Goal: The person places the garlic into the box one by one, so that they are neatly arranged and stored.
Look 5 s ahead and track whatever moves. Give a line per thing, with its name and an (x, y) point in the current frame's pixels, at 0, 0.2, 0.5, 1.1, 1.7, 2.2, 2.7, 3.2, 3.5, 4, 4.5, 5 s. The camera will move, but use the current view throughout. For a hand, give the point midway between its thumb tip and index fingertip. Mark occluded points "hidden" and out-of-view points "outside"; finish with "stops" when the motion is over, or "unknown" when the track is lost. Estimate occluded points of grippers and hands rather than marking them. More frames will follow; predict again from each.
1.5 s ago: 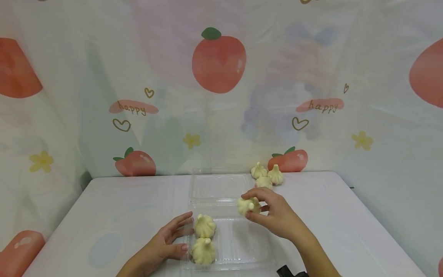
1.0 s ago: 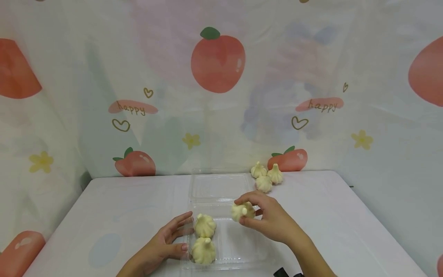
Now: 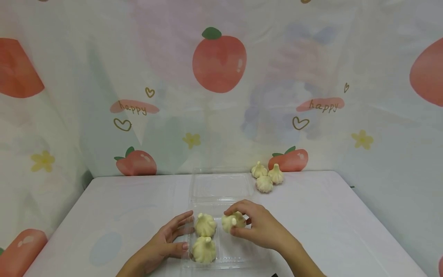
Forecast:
white garlic bulb: (233, 222) (231, 225) (231, 229) (228, 241) (226, 248) (226, 247) (226, 245) stops
right hand: (235, 222) (233, 224) (233, 230) (231, 241) (230, 247) (227, 245) (229, 242) (233, 233) (238, 226) (247, 214) (258, 203) (267, 193)

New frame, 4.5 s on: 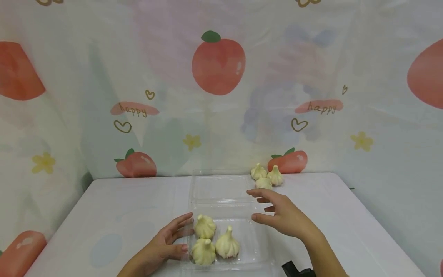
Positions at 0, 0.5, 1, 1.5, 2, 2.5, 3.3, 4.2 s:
right hand: (257, 204) (266, 194) (270, 191) (274, 189) (276, 182) (273, 181) (273, 187) (270, 185)

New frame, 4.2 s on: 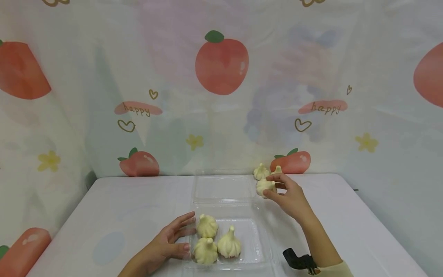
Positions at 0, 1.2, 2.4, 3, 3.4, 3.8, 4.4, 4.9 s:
white garlic bulb: (265, 188) (254, 192) (246, 204) (241, 212) (237, 221) (233, 226) (227, 228) (228, 226)
right hand: (272, 185) (261, 191) (253, 203) (248, 213) (243, 221) (240, 225) (234, 226) (236, 222)

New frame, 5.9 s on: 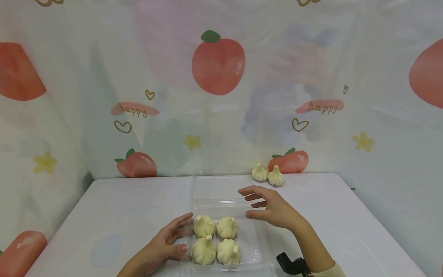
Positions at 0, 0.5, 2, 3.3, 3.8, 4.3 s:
right hand: (249, 203) (259, 195) (275, 184) (285, 173) (281, 172) (284, 179)

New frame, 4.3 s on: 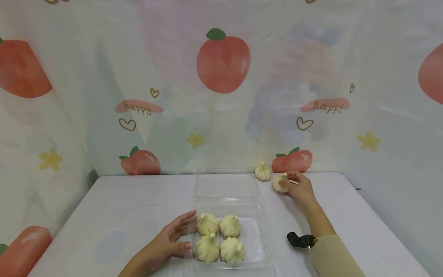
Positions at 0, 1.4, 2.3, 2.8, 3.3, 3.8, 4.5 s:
white garlic bulb: (281, 183) (276, 188) (269, 192) (264, 197) (262, 203) (258, 208) (254, 219)
right hand: (288, 178) (282, 183) (275, 187) (270, 193) (267, 199) (265, 206) (260, 217)

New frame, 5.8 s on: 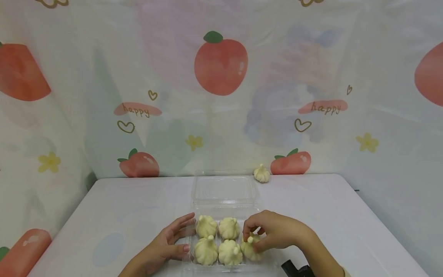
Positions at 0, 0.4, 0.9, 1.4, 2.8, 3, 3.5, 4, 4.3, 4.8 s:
right hand: (259, 245) (259, 245) (257, 228) (261, 210) (277, 183) (278, 182) (279, 182) (281, 180) (279, 181) (274, 177)

